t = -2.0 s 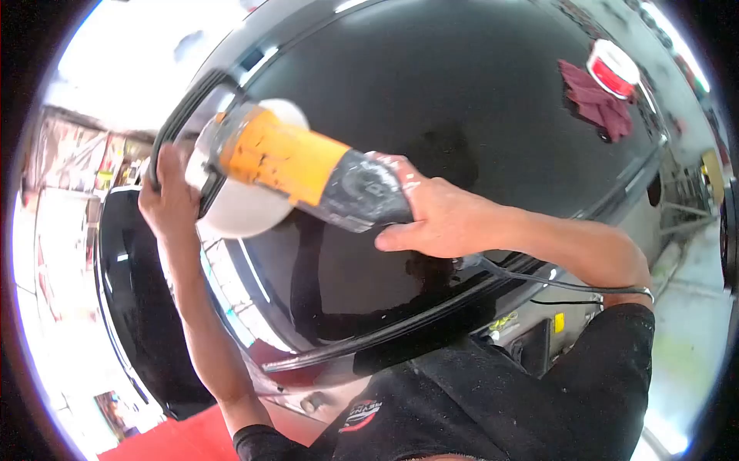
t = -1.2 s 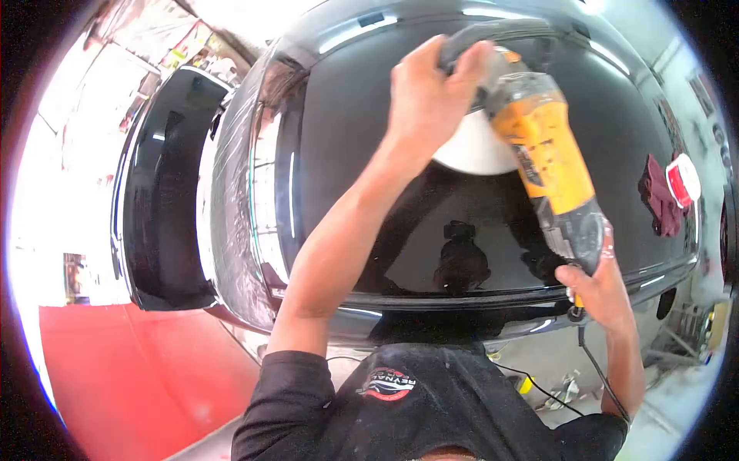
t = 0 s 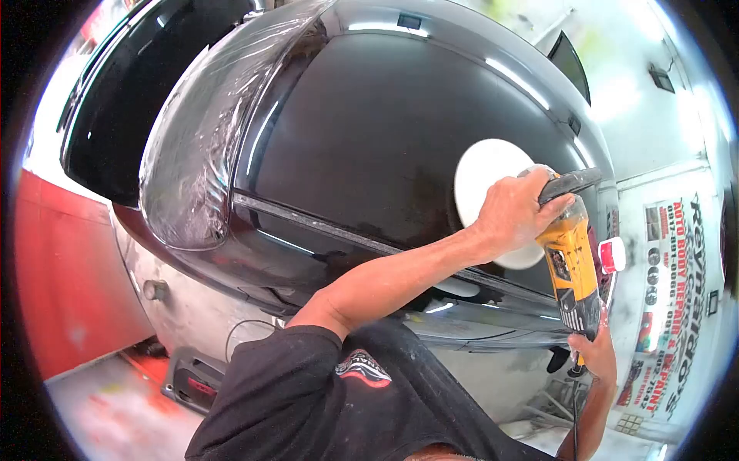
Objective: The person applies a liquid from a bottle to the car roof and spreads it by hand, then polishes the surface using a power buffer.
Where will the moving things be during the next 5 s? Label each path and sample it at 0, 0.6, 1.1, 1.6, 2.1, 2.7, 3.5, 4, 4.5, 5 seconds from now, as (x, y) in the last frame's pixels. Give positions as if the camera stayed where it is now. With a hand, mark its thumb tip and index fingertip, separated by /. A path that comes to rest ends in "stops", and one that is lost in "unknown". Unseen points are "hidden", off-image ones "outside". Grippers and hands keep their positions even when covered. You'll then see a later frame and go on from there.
yellow power buffer with white pad: (566, 244) (328, 118) (450, 255) (261, 224) (432, 307) (269, 317) (389, 319) (557, 337) (478, 193) (360, 77)
left hand: (566, 198)/(545, 189) (244, 93)/(252, 106) (362, 222)/(349, 215) (177, 219)/(193, 212) (336, 292)/(335, 260) (214, 323)/(214, 307) (298, 286)/(297, 257) (553, 305)/(536, 287) (409, 126)/(393, 130) (294, 48)/(294, 54)
right hand: (569, 338)/(593, 299) (438, 199)/(456, 128) (523, 340)/(548, 267) (396, 298)/(411, 202) (513, 389)/(545, 312) (400, 391)/(379, 305) (455, 398)/(480, 321) (551, 415)/(581, 377) (539, 298)/(567, 235) (454, 150)/(482, 98)

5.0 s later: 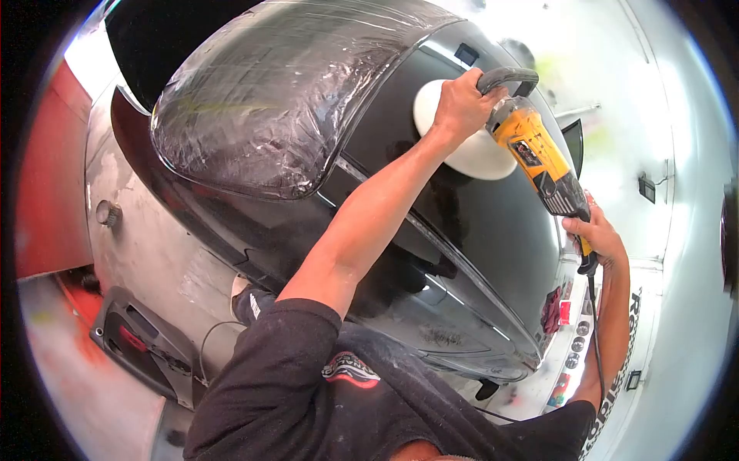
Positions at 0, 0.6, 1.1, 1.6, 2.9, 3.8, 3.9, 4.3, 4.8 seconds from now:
yellow power buffer with white pad: (529, 144) (520, 89) (511, 57) (492, 109) (558, 135) (542, 146) (551, 161) (562, 173) (536, 114)
left hand: (506, 91)/(491, 88) (499, 46)/(487, 44) (493, 20)/(482, 17) (433, 63)/(427, 57) (540, 93)/(535, 89) (537, 101)/(536, 94) (552, 127)/(546, 115) (568, 142)/(557, 136) (515, 31)/(500, 29)
right hand: (563, 223)/(571, 193) (557, 150)/(562, 135) (538, 103)/(542, 95) (523, 184)/(525, 146) (571, 184)/(575, 170) (555, 186)/(560, 175) (560, 210)/(568, 201) (571, 221)/(578, 214) (555, 140)/(565, 124)

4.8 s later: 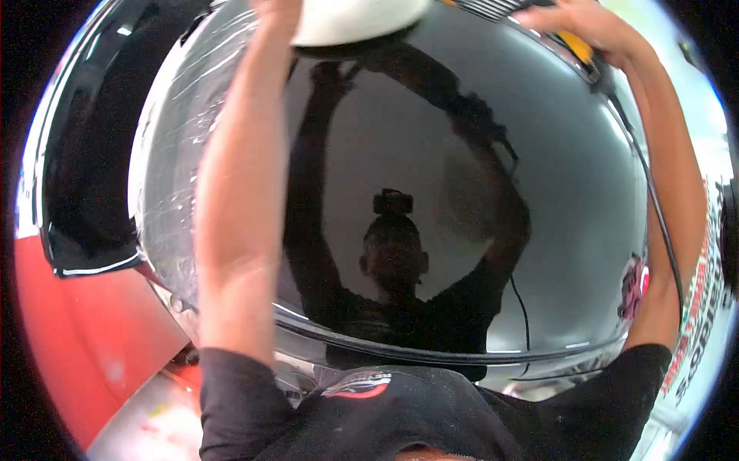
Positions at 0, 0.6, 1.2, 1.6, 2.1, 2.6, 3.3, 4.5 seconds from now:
yellow power buffer with white pad: (456, 3) (604, 86) (644, 179) (562, 84) (445, 99) (649, 223) outside (479, 368)
left hand: outside (574, 13)/(553, 5) (641, 124)/(625, 119) (466, 10)/(449, 28) (261, 70)/(267, 87) (658, 172)/(624, 167) outside (350, 410)/(330, 383)
right hand: (518, 27)/outside (640, 186)/(637, 143) (650, 249)/(650, 242) (625, 187)/(619, 123) (588, 229)/(564, 113) (663, 308)/(675, 264) (574, 74)/(568, 41) (581, 391)/(597, 302)

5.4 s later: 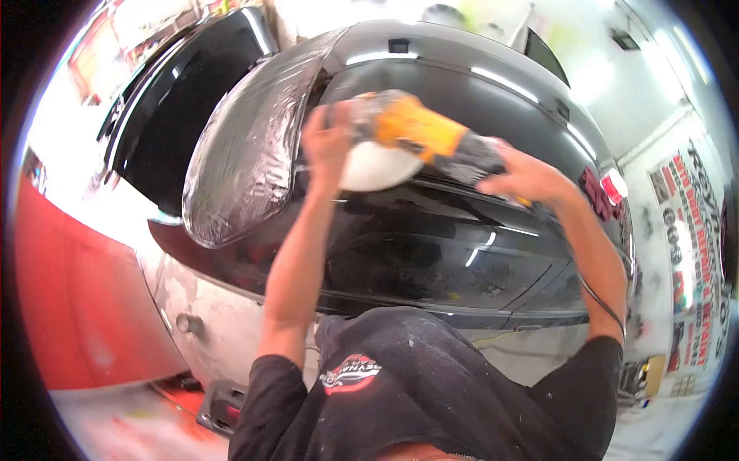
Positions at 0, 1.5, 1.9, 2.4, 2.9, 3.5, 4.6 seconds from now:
yellow power buffer with white pad: (416, 129) (532, 111) (468, 58) (508, 80) (450, 52) (445, 52) (435, 41)
left hand: (343, 105)/(345, 108) (507, 71)/(495, 81) (437, 31)/(431, 41) (477, 44)/(469, 54) (413, 29)/(410, 37) (409, 31)/(402, 43) (386, 22)/(388, 32)
right hand: (483, 193)/(468, 147) (576, 168)/(580, 150) (523, 93)/(536, 82) (559, 121)/(566, 109) (508, 80)/(516, 68) (492, 83)/(486, 72) (487, 67)/(481, 50)

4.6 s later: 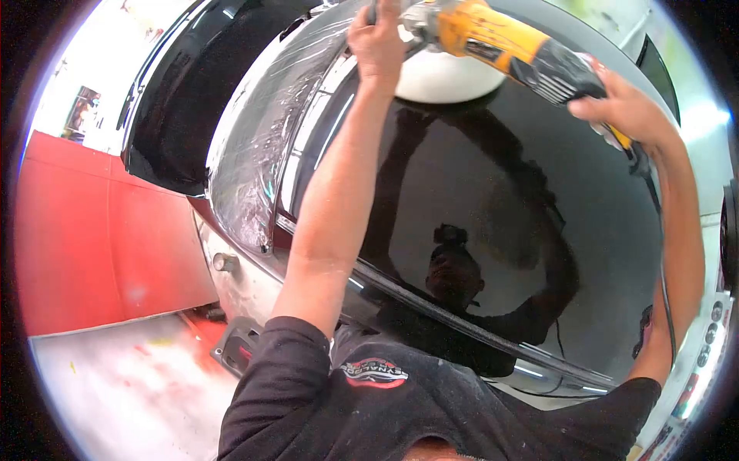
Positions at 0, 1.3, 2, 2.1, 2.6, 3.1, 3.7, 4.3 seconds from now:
yellow power buffer with white pad: (487, 37) (629, 108) outside (526, 13) (629, 127) (585, 82) (492, 52) (653, 166)
left hand: outside/(401, 13) (586, 23)/(572, 27) outside outside (615, 65)/(602, 68) (515, 2)/(498, 24) (425, 1)/(415, 25) (620, 100)/(602, 97)
right hand: (577, 113)/(576, 66) (668, 191)/(678, 164) (538, 54)/(539, 46) (572, 80)/(574, 69) (646, 199)/(665, 192) (639, 190)/(642, 137) (583, 136)/(583, 91) (684, 270)/(701, 235)

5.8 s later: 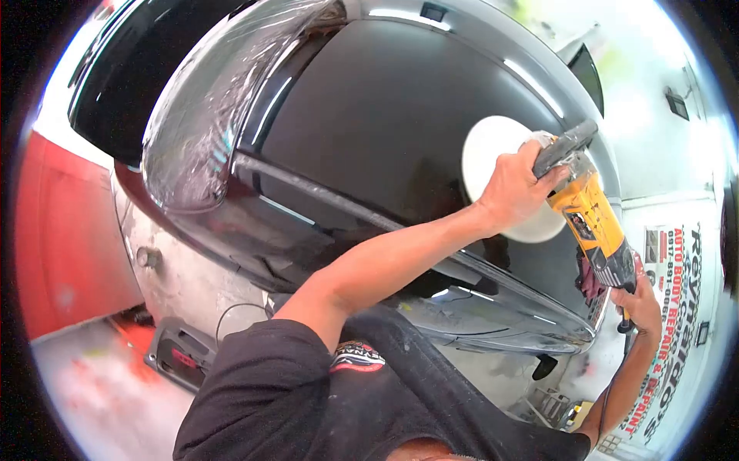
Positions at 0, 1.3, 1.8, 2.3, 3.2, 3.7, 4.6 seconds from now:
yellow power buffer with white pad: (585, 210) (265, 158) outside outside (386, 2) outside outside
left hand: (565, 170)/(549, 161) (183, 167)/(189, 175) outside outside outside outside outside
right hand: (609, 294)/(624, 256) (419, 254)/(419, 136) (440, 22)/(451, 8) (432, 4)/(447, 0) (457, 61)/(456, 28) (519, 41)/(523, 40) outside

